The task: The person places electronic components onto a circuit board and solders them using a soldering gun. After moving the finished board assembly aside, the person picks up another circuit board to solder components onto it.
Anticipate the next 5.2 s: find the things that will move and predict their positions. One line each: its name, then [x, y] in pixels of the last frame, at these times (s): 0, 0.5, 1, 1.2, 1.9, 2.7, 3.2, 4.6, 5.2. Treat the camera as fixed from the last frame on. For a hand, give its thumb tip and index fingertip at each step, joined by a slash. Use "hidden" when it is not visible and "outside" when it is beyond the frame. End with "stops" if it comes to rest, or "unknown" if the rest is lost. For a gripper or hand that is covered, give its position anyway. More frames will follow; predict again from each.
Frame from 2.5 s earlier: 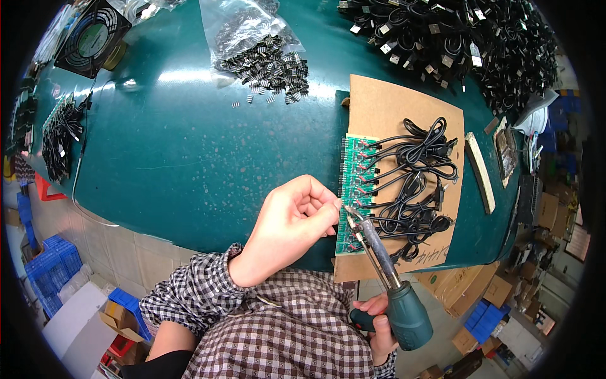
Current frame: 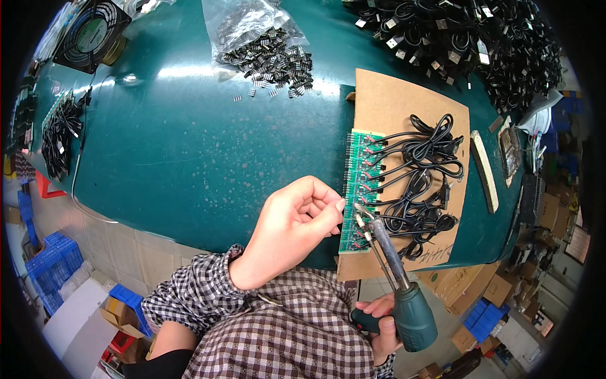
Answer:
green soldering gun: [406, 297] [403, 296] [413, 296] [427, 287] [439, 269] [436, 249] [433, 257] [446, 276] [426, 294]
small black pin header: [238, 98] [238, 98] [238, 98] [238, 98] [293, 168] [376, 276] [366, 279] [342, 218] [343, 213]
right hand: [387, 317]/[377, 311] [382, 317]/[373, 311] [394, 315]/[382, 308] [406, 314]/[393, 296] [422, 298]/[409, 274] [380, 280]/[406, 250] [367, 283]/[393, 266] [390, 291]/[411, 272] [390, 309]/[396, 291]

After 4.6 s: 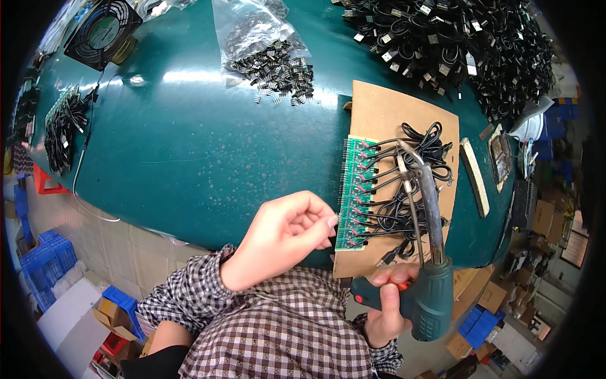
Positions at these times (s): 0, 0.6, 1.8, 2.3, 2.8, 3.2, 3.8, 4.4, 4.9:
green soldering gun: [437, 271] [418, 290] [401, 300] [398, 296] [396, 295] [395, 299] [399, 296] [396, 299] [400, 302]
right hand: [384, 286]/[404, 268] [384, 305]/[390, 288] [384, 320]/[377, 300] [378, 317]/[372, 306] [378, 316]/[369, 310] [376, 319]/[367, 315] [380, 318]/[376, 300] [377, 321]/[373, 305] [383, 320]/[374, 313]

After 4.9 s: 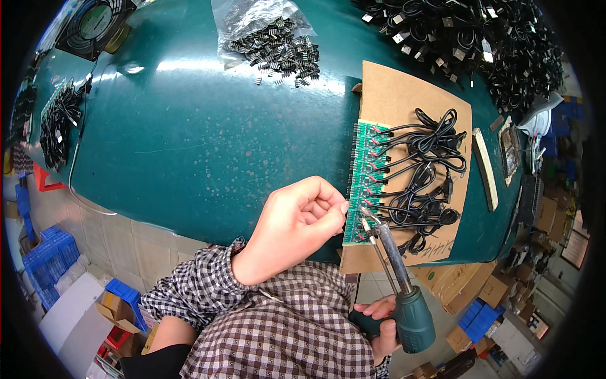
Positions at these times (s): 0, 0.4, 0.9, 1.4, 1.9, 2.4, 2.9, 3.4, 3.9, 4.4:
green soldering gun: [409, 299] [406, 296] [409, 300] [410, 297] [423, 296] [432, 284] [422, 288] [437, 274] [434, 275] [530, 274]
left hand: [343, 209]/[337, 209] [343, 209]/[337, 209] [343, 208]/[338, 209] [343, 209]/[338, 209] [338, 207]/[338, 206] [279, 138]/[275, 124] [320, 201]/[316, 189] [254, 85]/[247, 78] [243, 90]/[242, 82] [323, 202]/[325, 196]
right hand: [391, 319]/[381, 310] [387, 317]/[378, 309] [389, 319]/[378, 311] [393, 317]/[382, 308] [405, 317]/[392, 300] [419, 310]/[402, 287] [409, 310]/[390, 293] [421, 300]/[411, 269] [419, 302]/[405, 271] [516, 269]/[519, 255]

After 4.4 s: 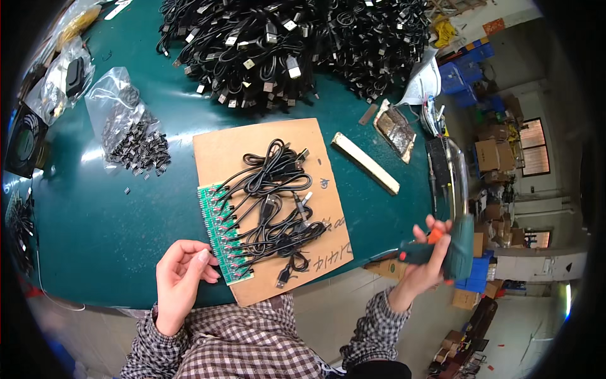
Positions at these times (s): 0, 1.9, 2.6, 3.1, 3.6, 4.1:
green soldering gun: [461, 227] [326, 305] [326, 306] [329, 304] [340, 274] [329, 274]
right hand: [440, 232]/[439, 217] [312, 327]/[313, 318] [313, 328]/[313, 319] [316, 326]/[315, 314] [337, 302]/[324, 279] [305, 306]/[303, 278]

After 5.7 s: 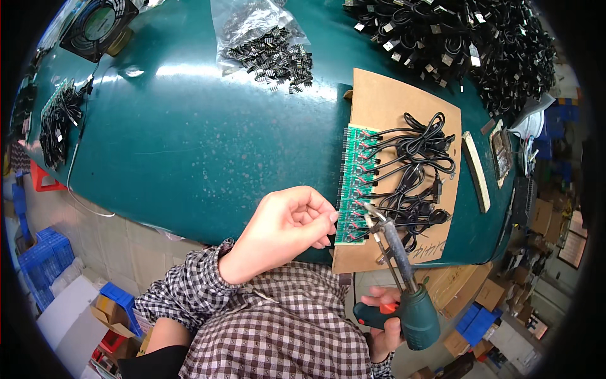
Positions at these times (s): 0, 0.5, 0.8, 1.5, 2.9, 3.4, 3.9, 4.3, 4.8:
green soldering gun: [413, 298] [406, 300] [405, 300] [400, 302] [399, 303] [395, 304] [398, 308] [405, 304] [438, 268]
left hand: [335, 216]/[330, 219] [333, 217]/[330, 218] [333, 218]/[330, 219] [335, 218]/[330, 219] [335, 218]/[328, 219] [334, 219]/[329, 220] [333, 220]/[330, 221] [334, 218]/[329, 219] [279, 113]/[276, 101]
right hand: [395, 318]/[391, 293] [387, 319]/[383, 300] [387, 319]/[383, 300] [379, 320]/[375, 310] [380, 322]/[374, 308] [375, 323]/[371, 310] [377, 325]/[372, 315] [387, 323]/[385, 305] [425, 295]/[416, 267]

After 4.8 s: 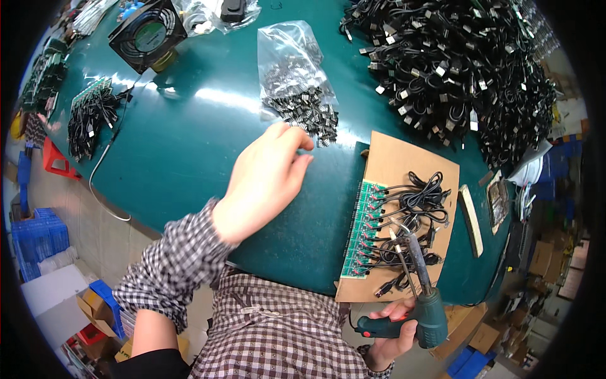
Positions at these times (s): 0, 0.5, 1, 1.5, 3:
green soldering gun: [429, 299] [429, 295] [416, 269] [413, 285] [396, 332]
small black pin header: hidden hidden [366, 287] [359, 302] [345, 259]
left hand: [307, 159]/[306, 149] [302, 152]/[300, 146] [355, 297]/[360, 286] [344, 306]/[353, 296] [342, 260]/[336, 262]
right hand: [416, 322]/[410, 299] [416, 319]/[408, 295] [369, 295]/[395, 271] [362, 302]/[385, 288] [381, 347]/[375, 330]

